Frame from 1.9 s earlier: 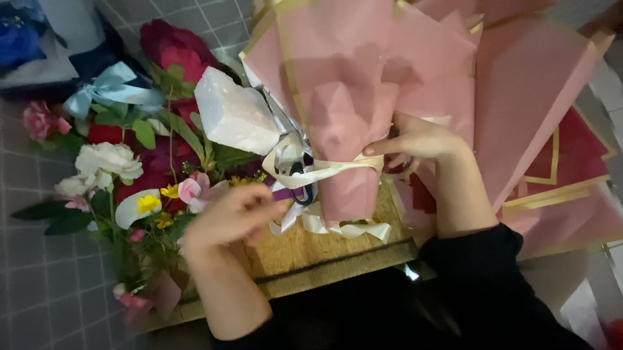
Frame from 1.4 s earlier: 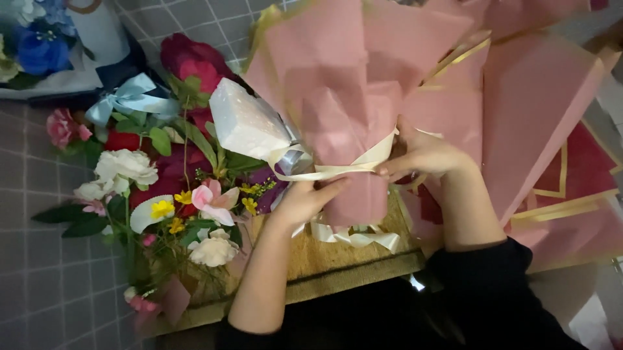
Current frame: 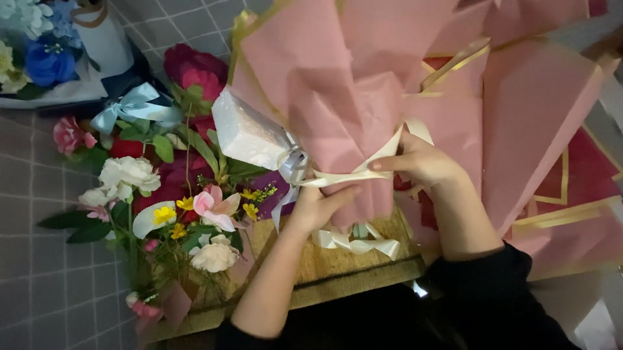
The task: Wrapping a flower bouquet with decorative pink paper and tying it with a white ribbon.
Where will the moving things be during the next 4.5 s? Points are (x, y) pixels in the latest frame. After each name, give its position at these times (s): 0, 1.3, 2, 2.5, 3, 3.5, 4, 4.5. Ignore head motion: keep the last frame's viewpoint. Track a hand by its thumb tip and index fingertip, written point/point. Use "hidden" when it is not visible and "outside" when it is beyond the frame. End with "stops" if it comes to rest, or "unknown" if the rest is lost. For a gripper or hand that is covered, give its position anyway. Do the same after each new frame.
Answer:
pink paper-wrapped bouquet: (336, 97) (343, 104) (339, 114) (342, 111) (322, 111) (329, 115) (320, 113) (317, 111)
cream satin ribbon: (355, 175) (354, 193) (350, 192) (344, 189) (339, 176) (346, 184) (341, 184) (336, 184)
left hand: (360, 194)/(342, 152) (356, 197)/(344, 159) (336, 182)/(305, 157) (347, 193)/(328, 158) (334, 185)/(293, 151) (340, 188)/(309, 153) (339, 199)/(311, 169) (308, 176)/(271, 144)
right hand: (374, 173)/(375, 153) (372, 164)/(365, 141) (364, 205)/(393, 194) (372, 184)/(381, 172) (374, 180)/(372, 160) (379, 170)/(371, 158) (351, 169)/(350, 148) (359, 179)/(355, 156)

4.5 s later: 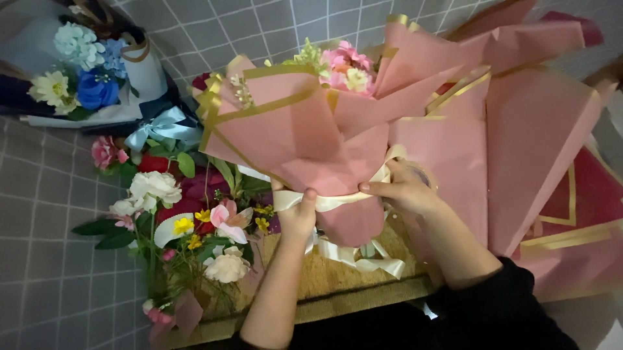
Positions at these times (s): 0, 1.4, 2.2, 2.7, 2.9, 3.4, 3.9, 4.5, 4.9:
pink paper-wrapped bouquet: (326, 131) (336, 130) (345, 128) (342, 131) (341, 132) (335, 134) (380, 99) (371, 102) (359, 120)
cream satin ribbon: (343, 199) (345, 193) (354, 191) (352, 189) (351, 186) (345, 194) (342, 187) (355, 179) (355, 193)
left hand: (316, 191)/(283, 161) (336, 201)/(296, 169) (342, 200)/(304, 171) (335, 190)/(305, 164) (332, 187)/(308, 160) (326, 192)/(300, 164) (306, 190)/(316, 179) (304, 169)/(314, 170) (291, 183)/(299, 183)
right hand: (364, 195)/(361, 174) (370, 187)/(385, 202) (381, 179)/(406, 183) (370, 168)/(399, 167) (346, 175)/(375, 165) (355, 193)/(365, 157) (393, 160)/(408, 149) (367, 165)/(395, 154) (385, 159)/(388, 163)

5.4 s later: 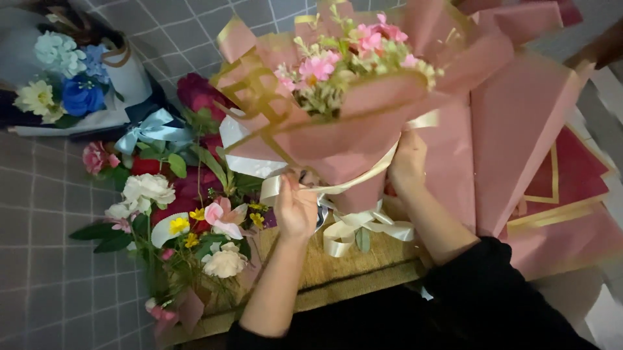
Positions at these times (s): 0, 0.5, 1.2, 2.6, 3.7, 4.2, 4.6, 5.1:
pink paper-wrapped bouquet: (346, 112) (346, 106) (340, 122) (336, 120) (338, 125) (340, 120) (339, 120) (345, 120)
cream satin ribbon: (355, 181) (366, 158) (371, 162) (362, 173) (349, 179) (336, 186) (346, 178) (348, 180)
left hand: (281, 180)/(296, 189) (277, 175)/(291, 192) (280, 179)/(285, 200) (348, 187)/(345, 184) (341, 184)/(322, 192) (289, 225)/(278, 255) (358, 186)/(332, 194) (338, 194)/(334, 205)
right hand: (408, 136)/(386, 140) (437, 116)/(416, 126) (422, 116)/(415, 122) (381, 165)/(396, 171) (359, 174)/(391, 160) (361, 177)/(390, 158) (361, 173)/(390, 154) (358, 178)/(390, 156)

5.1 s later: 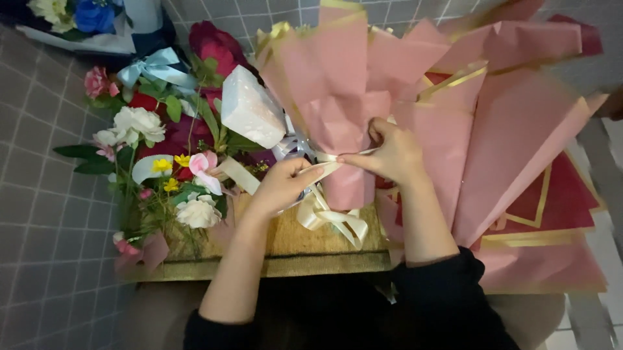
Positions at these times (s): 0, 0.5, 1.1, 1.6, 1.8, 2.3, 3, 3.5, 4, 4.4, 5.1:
pink paper-wrapped bouquet: (341, 97) (340, 98) (338, 97) (342, 97) (344, 94) (333, 90) (324, 87) stops
cream satin ribbon: (333, 159) (334, 158) (331, 159) (350, 158) (359, 152) (349, 142) (346, 152) (352, 153) (357, 150) (351, 150) (353, 144)
left hand: (319, 170)/(314, 181) (306, 168)/(306, 178) (300, 166)/(300, 178) (351, 155)/(353, 162) (361, 141)/(364, 139) (351, 131)/(354, 130) (341, 128)/(340, 114) stops
right hand: (343, 159)/(379, 144) (349, 149)/(384, 145) (349, 158)/(386, 145) (349, 159)/(384, 144) (356, 153)/(382, 144) (353, 162)/(384, 146) (385, 156)/(378, 149) (394, 149)/(391, 157) (399, 134)/(392, 129) (388, 135)/(379, 134) (370, 151)/(369, 126)

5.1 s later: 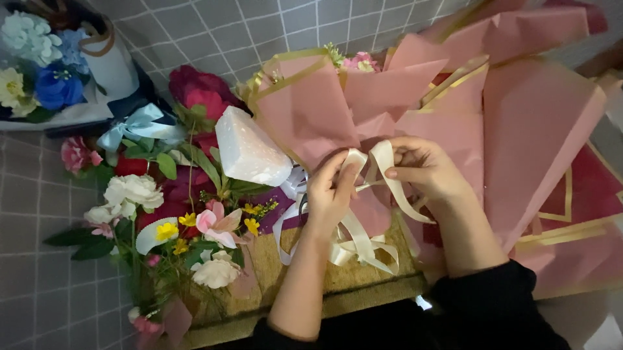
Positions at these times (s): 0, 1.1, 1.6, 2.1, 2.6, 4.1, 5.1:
pink paper-wrapped bouquet: (333, 124) (333, 124) (343, 120) (348, 124) (348, 127) (349, 124) (343, 125)
cream satin ribbon: (370, 175) (371, 176) (366, 179) (351, 187) (344, 192) (351, 192) (340, 196)
left hand: (355, 165)/(355, 151) (348, 164)/(347, 146) (332, 170)/(338, 165) (322, 179)/(316, 175) (257, 187)/(254, 185) (295, 228)/(289, 246) (271, 287)/(256, 220)
right hand: (387, 177)/(382, 151) (393, 160)/(387, 149) (406, 152)/(405, 152) (370, 177)/(398, 140) (367, 186)/(393, 145) (389, 161)/(406, 133) (366, 180)/(390, 137)

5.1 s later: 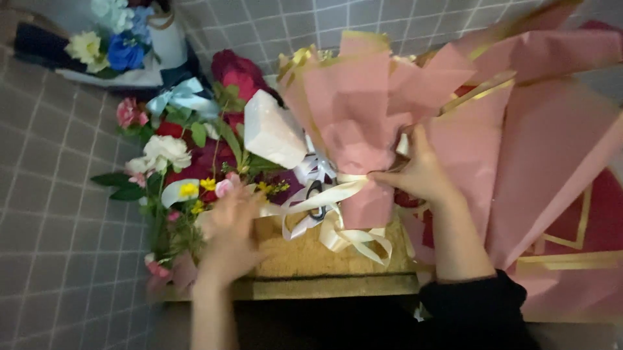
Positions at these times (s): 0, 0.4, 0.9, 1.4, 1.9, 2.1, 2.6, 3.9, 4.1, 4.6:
cream satin ribbon: (346, 187) (344, 186) (359, 178) (368, 164) (381, 176) (380, 175) (379, 179) (383, 177) (375, 179) (376, 181)
left hand: (268, 257)/(265, 195) (325, 196)/(319, 202) (355, 182)/(364, 177) (364, 168)/(374, 164) (355, 167)/(365, 174) (353, 165)/(365, 162) (353, 169)/(365, 168) (346, 167)/(357, 159) (342, 168)/(353, 155) (342, 167)/(350, 151)
right hand: (373, 175)/(401, 139) (369, 180)/(401, 142) (369, 178)/(398, 136) (372, 183)/(398, 147) (438, 132)/(447, 132) (433, 132)/(436, 121) (418, 156)/(416, 158) (408, 151)/(425, 166) (379, 159)/(395, 163) (414, 171)/(412, 180)

